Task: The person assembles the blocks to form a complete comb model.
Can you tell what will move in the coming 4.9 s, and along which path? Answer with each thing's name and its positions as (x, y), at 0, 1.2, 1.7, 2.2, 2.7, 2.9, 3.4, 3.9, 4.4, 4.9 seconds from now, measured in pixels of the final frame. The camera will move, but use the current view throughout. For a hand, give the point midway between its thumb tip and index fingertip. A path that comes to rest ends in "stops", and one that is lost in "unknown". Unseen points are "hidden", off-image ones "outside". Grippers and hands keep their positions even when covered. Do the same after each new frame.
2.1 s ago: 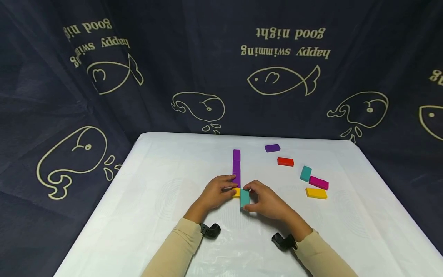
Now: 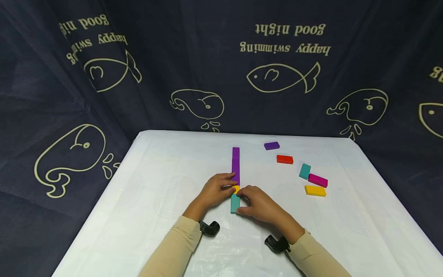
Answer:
yellow block: (316, 191) (316, 191) (316, 191) (315, 190) (307, 191) (306, 191) (306, 191) (300, 190) (280, 190) (263, 192)
left hand: (236, 187) (235, 203) stops
right hand: (238, 205) (315, 183) (323, 190) (319, 191) (307, 190) (305, 191) (306, 193) (301, 191) (282, 191) (265, 194)

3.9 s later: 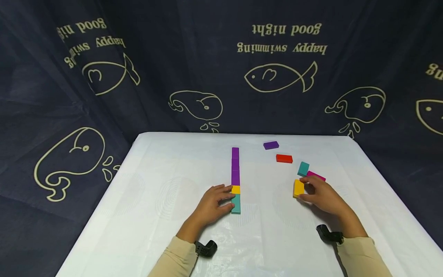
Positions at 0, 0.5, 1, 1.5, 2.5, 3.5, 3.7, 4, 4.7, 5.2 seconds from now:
yellow block: (299, 189) (279, 189) (263, 192) (250, 203) (241, 224) (236, 224) stops
right hand: (300, 190) (282, 190) (264, 193) (250, 205) (241, 228) (238, 227) (238, 226) (238, 226) (239, 227) (254, 203)

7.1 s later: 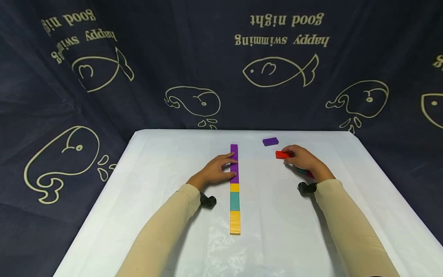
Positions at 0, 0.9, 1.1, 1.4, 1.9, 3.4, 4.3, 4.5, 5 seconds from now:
red block: (284, 155) (275, 153) (270, 153) (262, 151) (252, 151) (245, 152) stops
right hand: (285, 156) (278, 152) (273, 152) (264, 150) (255, 150) (247, 151) (262, 142) (269, 141) (273, 140)

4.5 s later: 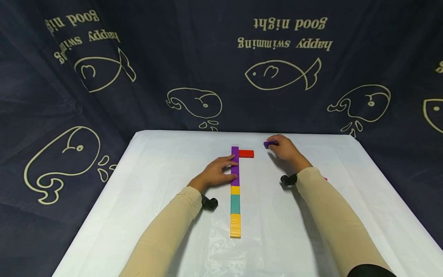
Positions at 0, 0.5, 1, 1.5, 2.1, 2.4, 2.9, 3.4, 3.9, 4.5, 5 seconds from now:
dark purple block: (271, 144) (272, 144) (271, 144) (271, 147) (270, 148) (269, 149) (265, 151) (257, 156) (253, 161) (247, 163) (246, 163)
right hand: (270, 143) (274, 143) (274, 143) (275, 145) (274, 147) (273, 148) (269, 151) (261, 156) (255, 160) (250, 163) (249, 163)

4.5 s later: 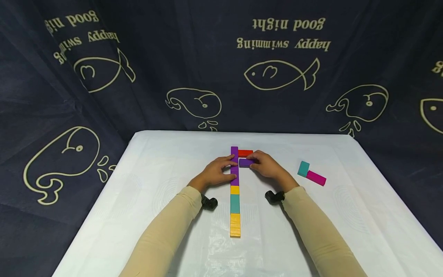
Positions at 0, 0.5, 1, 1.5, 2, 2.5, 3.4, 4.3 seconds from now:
right hand: (250, 163) (249, 163) (249, 162) (249, 162) (250, 161) (278, 156) (306, 164) (302, 165)

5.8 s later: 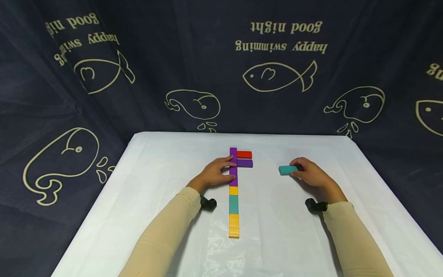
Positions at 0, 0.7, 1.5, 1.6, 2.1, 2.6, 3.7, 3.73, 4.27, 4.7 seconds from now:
teal block: (288, 170) (264, 168) (247, 170) stops
right hand: (293, 169) (268, 167) (252, 170) (250, 170) (249, 173) (249, 173) (272, 167) (274, 167) (310, 169) (317, 175)

